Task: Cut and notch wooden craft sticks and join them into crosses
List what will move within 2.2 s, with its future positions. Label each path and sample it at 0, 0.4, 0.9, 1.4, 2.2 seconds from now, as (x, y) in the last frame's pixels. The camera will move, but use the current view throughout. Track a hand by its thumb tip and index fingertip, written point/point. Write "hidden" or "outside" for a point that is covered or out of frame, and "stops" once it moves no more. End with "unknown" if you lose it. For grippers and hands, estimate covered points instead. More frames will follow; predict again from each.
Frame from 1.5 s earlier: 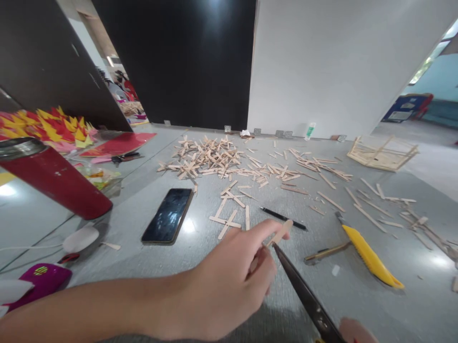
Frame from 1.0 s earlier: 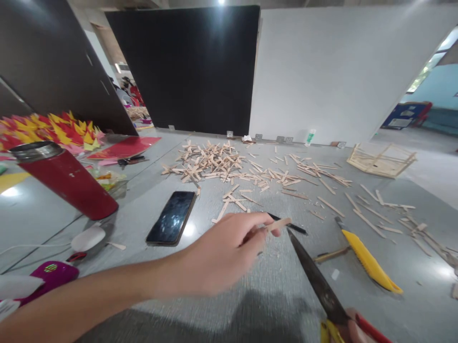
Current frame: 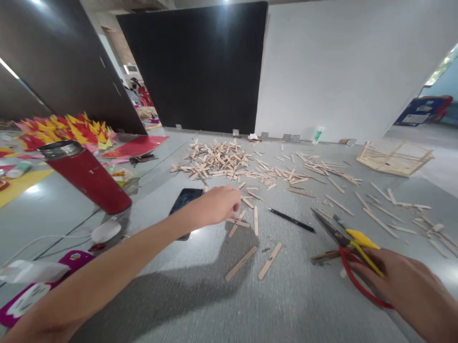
scissors with red and yellow handles: (342, 241) (339, 240) (349, 234) stops
notched wooden craft stick: (238, 222) (260, 209) (271, 233) (285, 252) (295, 242)
left hand: (237, 216)/(237, 217) (256, 215)/(258, 217) (285, 242)/(283, 249) (282, 227)/(293, 205) (242, 217)/(245, 218)
right hand: (351, 260)/(355, 268) (344, 258)/(339, 241) (325, 265)/(314, 256) (297, 262)/(313, 286) (309, 246)/(321, 267)

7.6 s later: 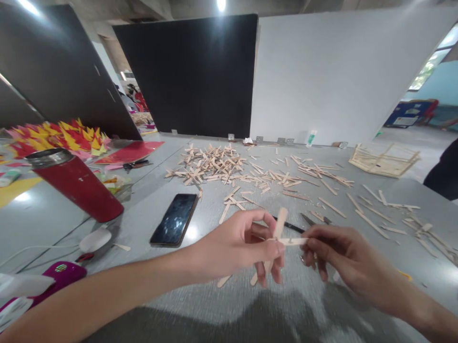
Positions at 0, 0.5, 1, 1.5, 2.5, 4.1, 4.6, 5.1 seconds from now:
notched wooden craft stick: (257, 274) (257, 274) (257, 274) (257, 274) (257, 274) hidden (293, 245) (293, 252)
notched wooden craft stick: (293, 241) (294, 226) (292, 236) (299, 238) (293, 220) hidden (302, 246) (303, 252)
notched wooden craft stick: (276, 236) (261, 241) (264, 227) (272, 227) (272, 218) (295, 276) (285, 241) (289, 247)
left hand: (294, 244)/(277, 246) (260, 246)/(252, 249) (275, 239)/(272, 242) (278, 235)/(279, 246) (282, 223)/(287, 240) (307, 273)/(305, 301) (291, 238)/(280, 244) (293, 247)/(302, 249)
right hand: (298, 240)/(300, 257) (309, 224)/(309, 237) (308, 241)/(315, 262) (317, 241)/(324, 267) (304, 241)/(287, 228) unknown

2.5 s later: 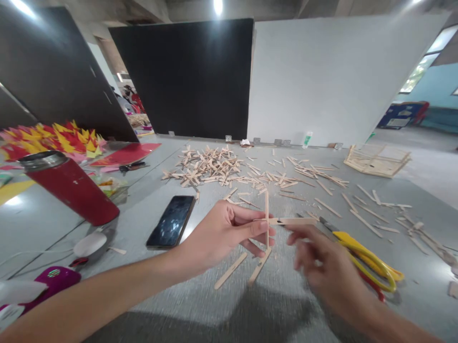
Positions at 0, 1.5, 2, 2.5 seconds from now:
notched wooden craft stick: (260, 266) hidden (288, 246) (288, 252)
notched wooden craft stick: (288, 221) hidden (296, 246) (298, 252)
notched wooden craft stick: (267, 219) (290, 277) (280, 242) (284, 248)
left hand: (277, 225)/(282, 241) (301, 272)/(300, 300) (286, 238)/(275, 244) (287, 248)/(297, 249)

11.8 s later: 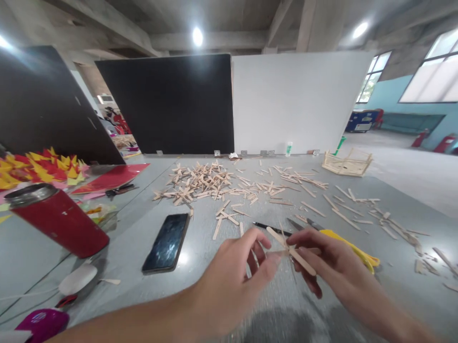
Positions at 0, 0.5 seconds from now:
notched wooden craft stick: (289, 250) (287, 277)
notched wooden craft stick: (279, 253) (275, 273)
notched wooden craft stick: (288, 254) (282, 265)
left hand: (276, 255)/(272, 253) (305, 283)/(281, 277)
right hand: (292, 245)/(287, 249) (291, 277)/(276, 269)

